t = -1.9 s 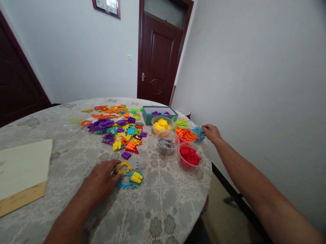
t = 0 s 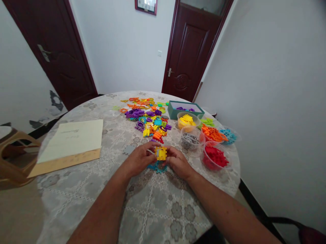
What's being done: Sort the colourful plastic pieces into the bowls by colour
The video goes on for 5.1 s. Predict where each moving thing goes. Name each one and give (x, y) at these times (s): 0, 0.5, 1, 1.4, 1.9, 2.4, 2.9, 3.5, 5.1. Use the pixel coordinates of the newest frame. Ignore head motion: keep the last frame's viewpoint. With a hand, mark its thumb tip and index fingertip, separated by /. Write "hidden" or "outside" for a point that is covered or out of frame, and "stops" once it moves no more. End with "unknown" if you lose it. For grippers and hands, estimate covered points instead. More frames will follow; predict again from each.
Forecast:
yellow toothed frame piece: (159, 153) (179, 141) hidden hidden hidden hidden hidden hidden hidden
yellow double-tube piece: (162, 155) (182, 138) hidden hidden hidden hidden hidden hidden hidden
blue toothed frame piece: (152, 166) (152, 166) (153, 163) (153, 159) (152, 158) (147, 149) (158, 152) (164, 154) hidden
blue toothed frame piece: (161, 167) (161, 167) (161, 167) (161, 167) (161, 164) (163, 155) (161, 153) (166, 153) hidden
grey toothed square: (128, 150) (128, 150) (128, 150) (128, 150) (128, 150) (128, 150) (128, 150) (128, 150) (160, 147)
left hand: (157, 158)/(162, 147) (158, 163)/(161, 152) (156, 174)/(161, 156) (151, 166)/(159, 151) (151, 165)/(155, 151) (146, 151)/(148, 148) (158, 152)/(160, 147) (162, 154)/(163, 149) (156, 148)/(154, 145)
right hand: (164, 160)/(160, 150) (183, 140)/(176, 132) (197, 117)/(192, 116) (181, 134)/(175, 133) (164, 168)/(166, 162) (164, 156)/(164, 156) (162, 154)/(162, 152) (166, 154)/(166, 152) unknown

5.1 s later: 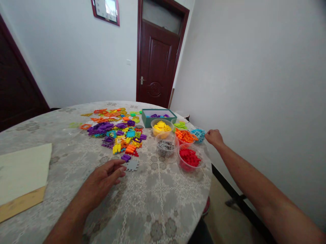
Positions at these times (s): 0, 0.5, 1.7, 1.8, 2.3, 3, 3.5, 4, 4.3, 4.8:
grey toothed square: (132, 164) (136, 219) stops
purple double-tube piece: (126, 157) (126, 157) (126, 157) (126, 157) (126, 172) (119, 218) stops
purple double-tube piece: hidden hidden hidden hidden hidden (139, 172) (143, 168) stops
purple toothed frame piece: hidden hidden hidden hidden hidden (142, 186) (146, 174) (150, 165) (150, 159) (147, 169)
orange double-tube piece: (131, 149) (131, 149) (131, 149) (131, 149) (137, 167) (138, 204) (139, 206) (119, 202) stops
yellow toothed square: hidden hidden hidden hidden hidden (130, 190) (135, 183) stops
blue toothed square: (131, 134) (131, 134) (128, 137) (128, 138) (124, 154) (121, 178) (115, 172) (109, 166) (106, 168) (100, 171)
yellow double-tube piece: hidden hidden hidden hidden hidden (123, 190) (126, 181) (128, 173) stops
yellow double-tube piece: (117, 148) (117, 148) (117, 148) (117, 148) (106, 160) (100, 164) (97, 163) stops
left hand: (126, 168)/(126, 163) (117, 166)/(118, 163) (122, 183)/(116, 160) (123, 183)/(115, 160) (122, 187)/(121, 167) (115, 185)/(120, 173) (135, 206)/(134, 171) (117, 185)/(119, 171) (118, 178)/(122, 167) (116, 187)/(121, 178)

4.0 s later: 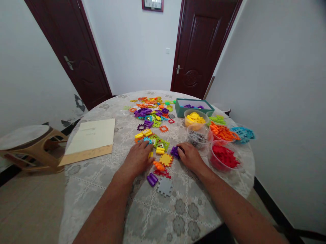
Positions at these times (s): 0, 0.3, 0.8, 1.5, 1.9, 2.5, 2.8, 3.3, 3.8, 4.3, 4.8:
purple double-tube piece: (152, 180) (152, 180) (152, 180) (159, 160) (163, 148) (168, 149) (166, 148) (178, 144) (173, 148) (165, 155) (174, 145)
purple double-tube piece: (175, 152) (175, 151) (175, 151) (178, 146) (176, 145) (170, 149) (170, 149) (178, 143) (174, 147) (167, 154) (175, 145)
purple toothed frame piece: (179, 150) (180, 144) (176, 152) (177, 150) (178, 148) (177, 147) (177, 146) (176, 145) (171, 149) (164, 158) (173, 148)
small purple toothed piece: hidden hidden hidden hidden hidden hidden (153, 174) (151, 169) (152, 155) (161, 155) (172, 147)
left hand: (152, 157)/(154, 147) (153, 152)/(157, 144) (152, 158)/(156, 153) (155, 176)/(159, 171) (163, 155)/(162, 147) (169, 156)/(171, 148) (165, 153)/(167, 149) (154, 175)/(159, 160) (155, 160)/(156, 155) (164, 147)/(161, 151) (159, 146)/(158, 148)
right hand: (179, 149)/(176, 148) (183, 144)/(182, 141) (174, 155)/(173, 148) (182, 145)/(178, 141) (179, 144)/(177, 142) (169, 153)/(167, 146) (165, 153)/(165, 147) (178, 145)/(178, 141) (176, 150)/(174, 145) (167, 158)/(166, 152) (174, 146)/(172, 142)

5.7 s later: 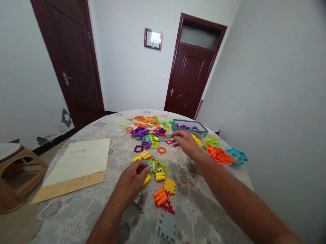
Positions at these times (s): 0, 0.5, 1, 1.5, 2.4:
yellow toothed square: (170, 186) (170, 185) (168, 182) (171, 180) (174, 174)
left hand: (150, 168)/(148, 171) (146, 184)/(145, 177) (139, 197)/(145, 181) (147, 199)/(148, 185) (144, 205)/(147, 196)
right hand: (176, 139)/(173, 137) (177, 180)/(171, 175) (173, 190)/(168, 181) (175, 187)/(171, 170) (175, 182)/(173, 166)

